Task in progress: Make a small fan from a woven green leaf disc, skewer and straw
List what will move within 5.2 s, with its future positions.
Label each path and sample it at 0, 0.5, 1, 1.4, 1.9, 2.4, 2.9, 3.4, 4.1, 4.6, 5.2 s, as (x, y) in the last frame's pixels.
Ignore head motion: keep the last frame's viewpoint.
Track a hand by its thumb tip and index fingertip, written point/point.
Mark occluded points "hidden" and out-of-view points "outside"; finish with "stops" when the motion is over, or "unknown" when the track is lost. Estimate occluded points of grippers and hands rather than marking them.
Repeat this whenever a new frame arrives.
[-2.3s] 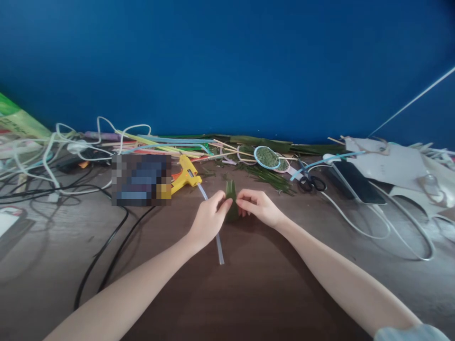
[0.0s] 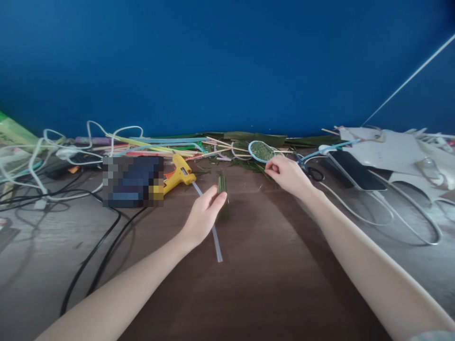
right hand: (268, 170)/(268, 172) (227, 198)/(232, 204) (232, 198)/(234, 201) (231, 197)/(234, 199) (232, 198)/(235, 201) (259, 172)/(259, 175) (269, 169)/(265, 167) (232, 197)/(235, 203) (234, 200)/(239, 206) (236, 195)/(239, 200) (262, 175)/(260, 171)

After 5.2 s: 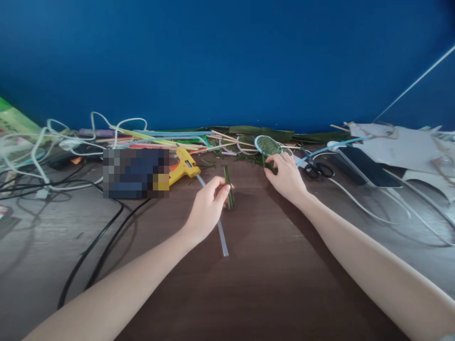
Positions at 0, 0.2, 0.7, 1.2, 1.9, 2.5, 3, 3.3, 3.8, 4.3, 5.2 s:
right hand: (268, 169)/(267, 165) (274, 166)/(269, 160) (239, 191)/(240, 196) (240, 192)/(243, 196) (268, 167)/(267, 171) (250, 178)/(249, 182) (241, 193)/(242, 198) (241, 194)/(243, 199) (270, 170)/(272, 172) (235, 197)/(239, 200) (274, 171)/(264, 170)

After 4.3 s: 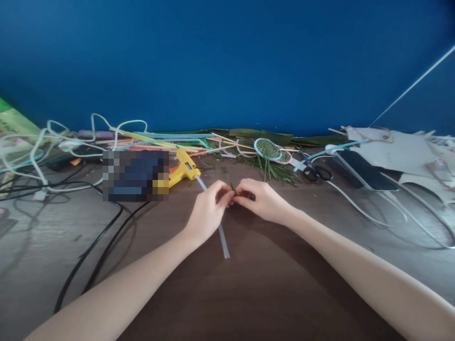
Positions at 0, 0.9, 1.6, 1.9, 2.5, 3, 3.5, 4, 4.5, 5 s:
wide green leaf piece: hidden hidden hidden hidden hidden (274, 134) (236, 177) (228, 183) (227, 187) (226, 188)
left hand: (232, 193)/(230, 199) (229, 195)/(234, 192) (230, 196)/(237, 198) (229, 197)/(237, 200) (228, 197)/(237, 200) (229, 196)/(238, 200) (214, 173)/(229, 184) (228, 190)/(225, 185) (230, 189)/(228, 185) (230, 186)/(229, 183)
right hand: (235, 200)/(239, 202) (274, 174)/(264, 173) (256, 131)/(252, 126) (250, 129)/(246, 128) (268, 137)/(259, 131) (280, 125)/(271, 125) (249, 173)/(239, 182) (235, 188)/(243, 176) (233, 189)/(236, 192) (234, 190)/(235, 195)

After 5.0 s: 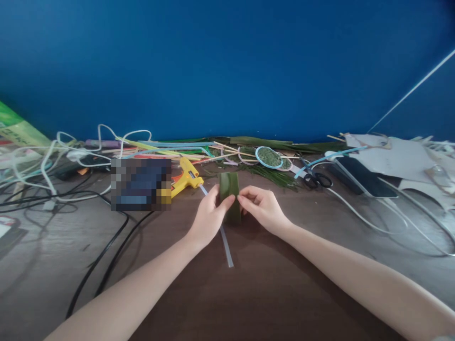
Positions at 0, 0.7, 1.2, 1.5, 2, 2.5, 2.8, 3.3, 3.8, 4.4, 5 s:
left hand: (233, 195)/(232, 191) (235, 196)/(235, 191) (230, 191)/(232, 188) (229, 191)/(232, 187) (231, 192)/(231, 188) (234, 194)/(233, 193) (235, 195)/(237, 191) (234, 193)/(235, 190) (227, 190)/(235, 198) (232, 195)/(230, 202) (235, 198)/(234, 196)
right hand: (238, 199)/(239, 203) (239, 198)/(238, 203) (268, 173)/(266, 178) (271, 177)/(270, 177) (252, 180)/(250, 188) (238, 200)/(243, 204) (240, 199)/(246, 204) (261, 180)/(262, 183) (274, 176)/(272, 175) (239, 200)/(245, 206) (243, 201)/(248, 205)

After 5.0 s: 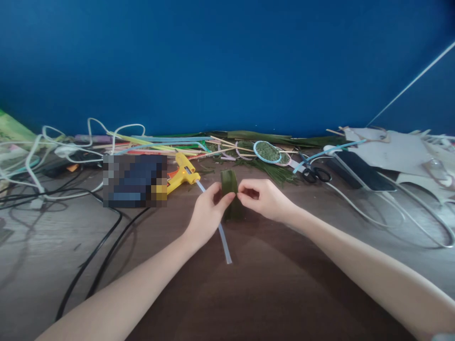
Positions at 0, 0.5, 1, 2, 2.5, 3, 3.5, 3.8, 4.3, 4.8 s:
left hand: (233, 194)/(232, 192) (233, 193)/(230, 197) (232, 192)/(230, 194) (232, 195)/(227, 202) (233, 193)/(231, 197) (232, 192)/(236, 189) (233, 193)/(223, 199) (233, 194)/(222, 200) (232, 194)/(227, 199) (231, 192)/(231, 200)
right hand: (241, 197)/(246, 201) (254, 181)/(256, 184) (270, 173)/(270, 176) (240, 196)/(245, 202) (260, 177)/(261, 180) (269, 172)/(269, 173) (238, 191)/(242, 197) (239, 196)/(242, 201) (240, 197)/(247, 200) (242, 195)/(247, 198)

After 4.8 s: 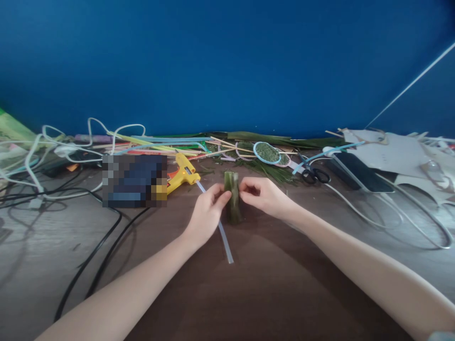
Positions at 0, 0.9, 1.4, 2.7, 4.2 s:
right hand: (242, 195)/(246, 199) (269, 167)/(269, 168) (237, 196)/(244, 202) (264, 175)/(265, 179) (239, 198)/(243, 202)

